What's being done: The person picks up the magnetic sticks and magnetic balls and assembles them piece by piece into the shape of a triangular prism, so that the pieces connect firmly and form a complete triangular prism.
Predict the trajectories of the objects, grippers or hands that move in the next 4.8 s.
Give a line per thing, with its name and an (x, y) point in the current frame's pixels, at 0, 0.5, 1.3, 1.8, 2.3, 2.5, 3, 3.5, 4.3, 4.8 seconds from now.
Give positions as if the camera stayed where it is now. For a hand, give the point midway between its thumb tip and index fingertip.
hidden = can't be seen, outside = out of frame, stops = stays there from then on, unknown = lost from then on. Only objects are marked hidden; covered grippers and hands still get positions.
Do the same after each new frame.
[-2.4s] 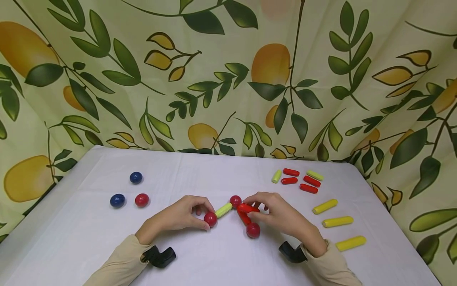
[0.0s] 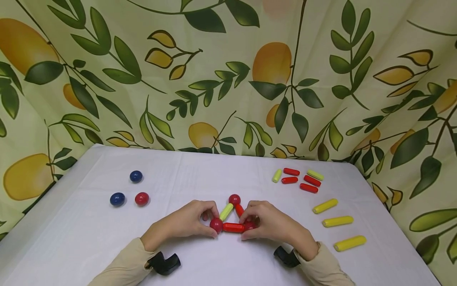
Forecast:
red magnetic stick: (308, 188) (308, 188) (308, 188) (308, 188) (308, 188) (308, 188) (308, 189) (307, 194) (291, 191) (273, 194)
right hand: (242, 235) (242, 230) (255, 213) (282, 194) (295, 192) (298, 192) (302, 195) (304, 199) (290, 194) (274, 195)

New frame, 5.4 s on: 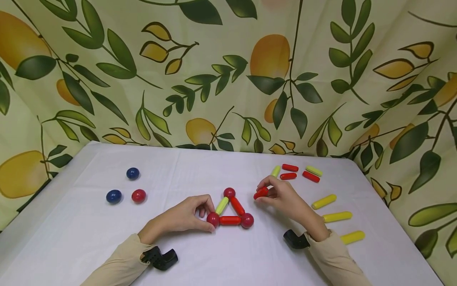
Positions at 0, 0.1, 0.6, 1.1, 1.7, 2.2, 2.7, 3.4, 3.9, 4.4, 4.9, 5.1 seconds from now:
red magnetic stick: (261, 193) (259, 195) (254, 199) (241, 198) (224, 202) (216, 207) stops
right hand: (261, 197) (259, 199) (252, 205) (240, 202) (223, 206) (215, 210) (214, 211) (238, 190) (254, 183) (268, 179) (281, 179) (284, 179)

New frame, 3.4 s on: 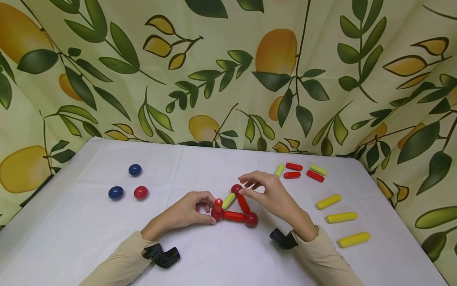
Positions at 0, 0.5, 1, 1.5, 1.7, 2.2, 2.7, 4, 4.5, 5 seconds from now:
red magnetic stick: (292, 175) (292, 175) (292, 175) (292, 175) (292, 175) (292, 179) (282, 179) (257, 200) (255, 206) (255, 208)
right hand: (242, 188) (258, 181) (272, 178) (285, 178) (288, 178) (290, 182) (280, 180) (258, 203) (256, 211) (254, 218)

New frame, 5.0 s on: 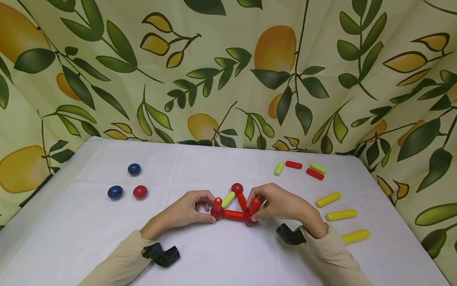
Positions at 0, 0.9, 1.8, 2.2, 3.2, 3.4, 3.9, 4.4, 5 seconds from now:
red magnetic stick: (254, 207) (251, 197) stops
red magnetic ball: (140, 191) (140, 191) (140, 191) (140, 191) (140, 191) (140, 191) (147, 190) (150, 190) (163, 179)
left hand: (219, 216) (217, 207) (214, 207) (196, 192) (156, 183) (150, 188) (154, 195) (156, 195) (166, 182)
right hand: (253, 217) (249, 208) stops

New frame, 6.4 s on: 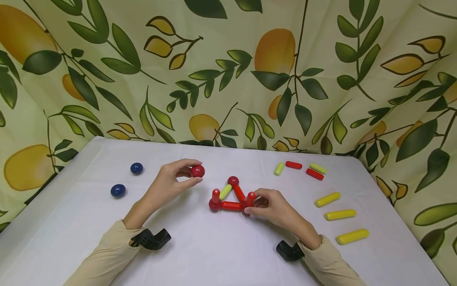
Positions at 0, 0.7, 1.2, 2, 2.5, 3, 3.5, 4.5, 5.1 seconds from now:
red magnetic ball: (198, 172) (223, 167) (241, 175) (253, 190) stops
left hand: (202, 174) (229, 169) (246, 178) (259, 192) (258, 191) (249, 187) (232, 176) (200, 155) (179, 150)

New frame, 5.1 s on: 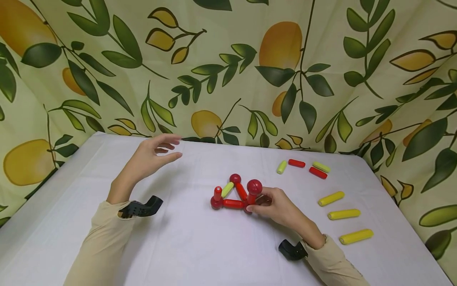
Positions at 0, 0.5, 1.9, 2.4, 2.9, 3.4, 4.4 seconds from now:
blue magnetic ball: hidden hidden (144, 166) (149, 165) (156, 162) (169, 163) (192, 166)
left hand: (181, 147) (165, 146) (151, 165) (155, 166) (161, 162) (173, 163) (197, 169)

